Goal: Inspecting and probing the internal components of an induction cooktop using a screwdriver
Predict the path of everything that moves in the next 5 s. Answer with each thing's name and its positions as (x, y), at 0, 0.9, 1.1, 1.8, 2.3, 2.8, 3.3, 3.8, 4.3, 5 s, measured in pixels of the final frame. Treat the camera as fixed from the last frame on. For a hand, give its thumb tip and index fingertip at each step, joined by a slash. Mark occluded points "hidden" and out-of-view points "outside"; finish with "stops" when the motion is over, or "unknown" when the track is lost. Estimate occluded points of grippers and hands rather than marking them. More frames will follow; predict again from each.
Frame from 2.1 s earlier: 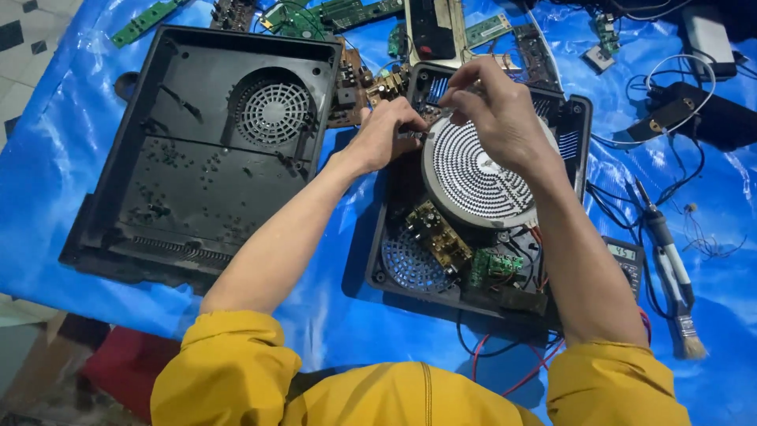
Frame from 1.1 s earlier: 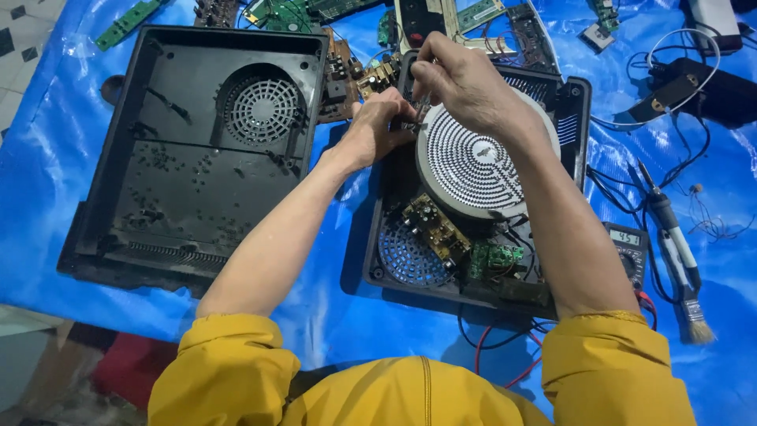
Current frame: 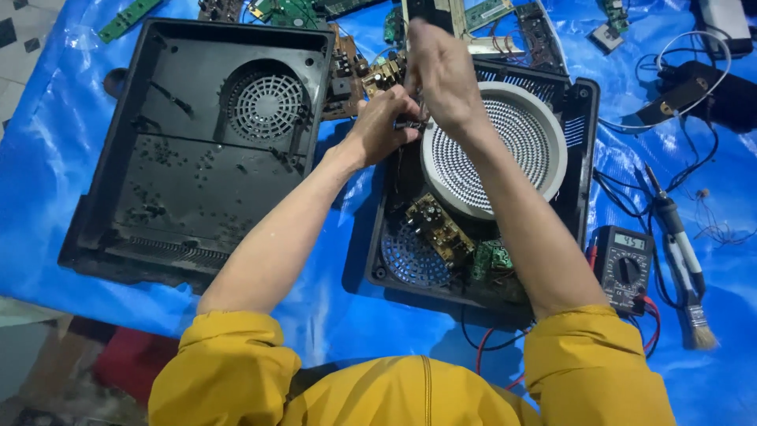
right hand: (416, 29)/(408, 75) (420, 59)/(422, 56) (421, 70)/(417, 57) (417, 75)/(406, 57) (418, 66)/(416, 65) (423, 72)/(408, 47) (426, 73)/(402, 58) (416, 72)/(411, 60) (420, 67)/(408, 62) (412, 61)/(426, 63)

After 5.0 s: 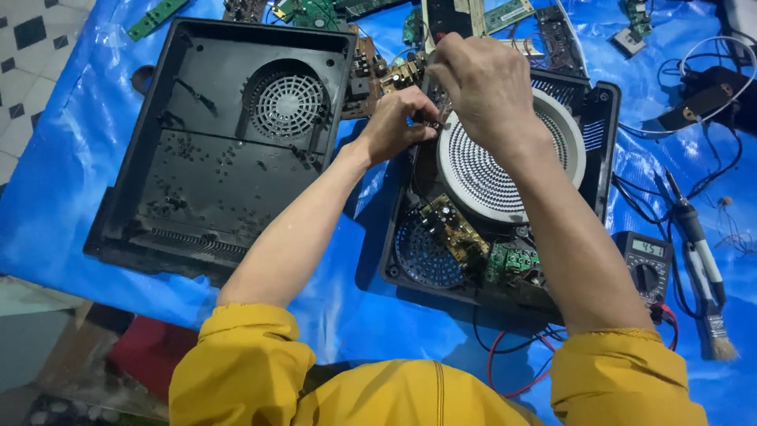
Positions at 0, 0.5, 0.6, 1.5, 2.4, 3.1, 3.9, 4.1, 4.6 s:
right hand: (434, 62)/(448, 64) (435, 67)/(445, 66) (435, 75)/(443, 67) (443, 69)/(454, 74) (442, 81)/(432, 65) (441, 74)/(444, 71) (426, 56)/(423, 72) (424, 49)/(422, 83) (437, 67)/(458, 69)

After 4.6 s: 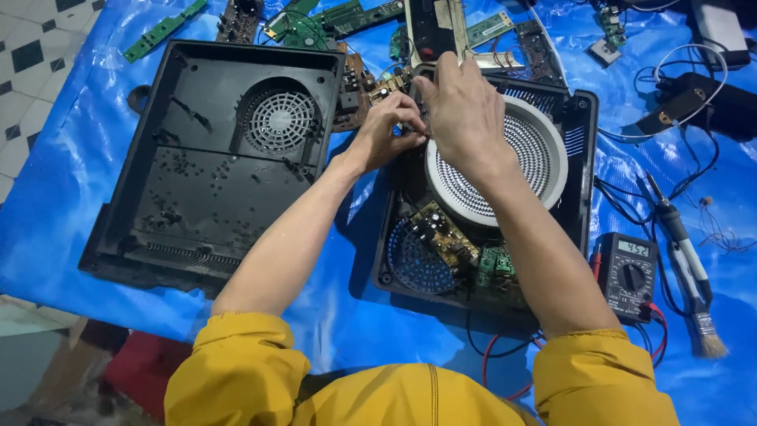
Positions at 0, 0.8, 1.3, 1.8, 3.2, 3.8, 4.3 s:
right hand: (420, 80)/(440, 81) (408, 86)/(423, 82) (417, 95)/(415, 83) (425, 104)/(421, 86) (411, 100)/(422, 94) (411, 102)/(419, 100) (412, 100)/(414, 93)

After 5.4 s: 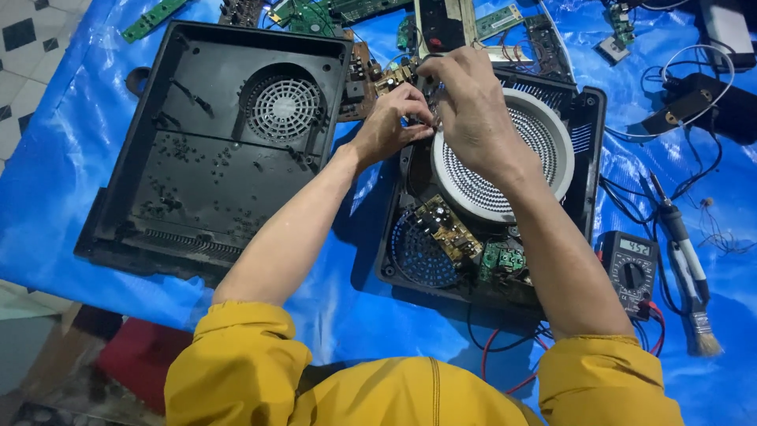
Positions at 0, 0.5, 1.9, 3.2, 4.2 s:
right hand: (445, 96)/(422, 70) (435, 85)/(435, 78) (443, 95)/(421, 75) (438, 67)/(446, 74) (433, 89)/(424, 74)

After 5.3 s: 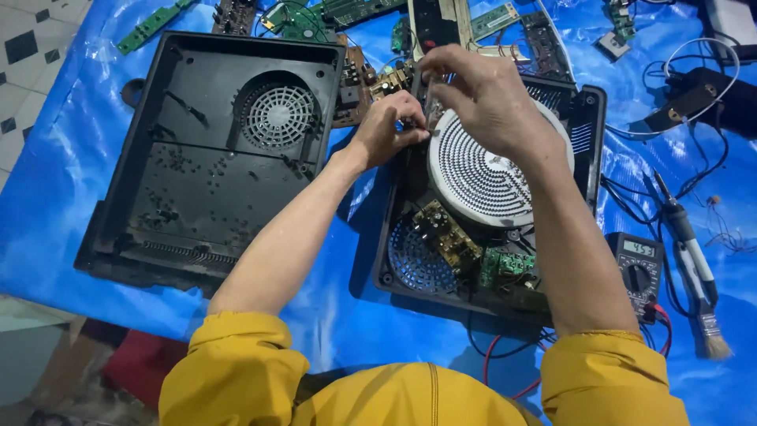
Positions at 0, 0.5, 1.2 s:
small clear-handled screwdriver: (435, 110) (442, 108) (449, 104)
right hand: (434, 89)/(420, 69) (423, 94)/(424, 79) (432, 87)/(431, 82)

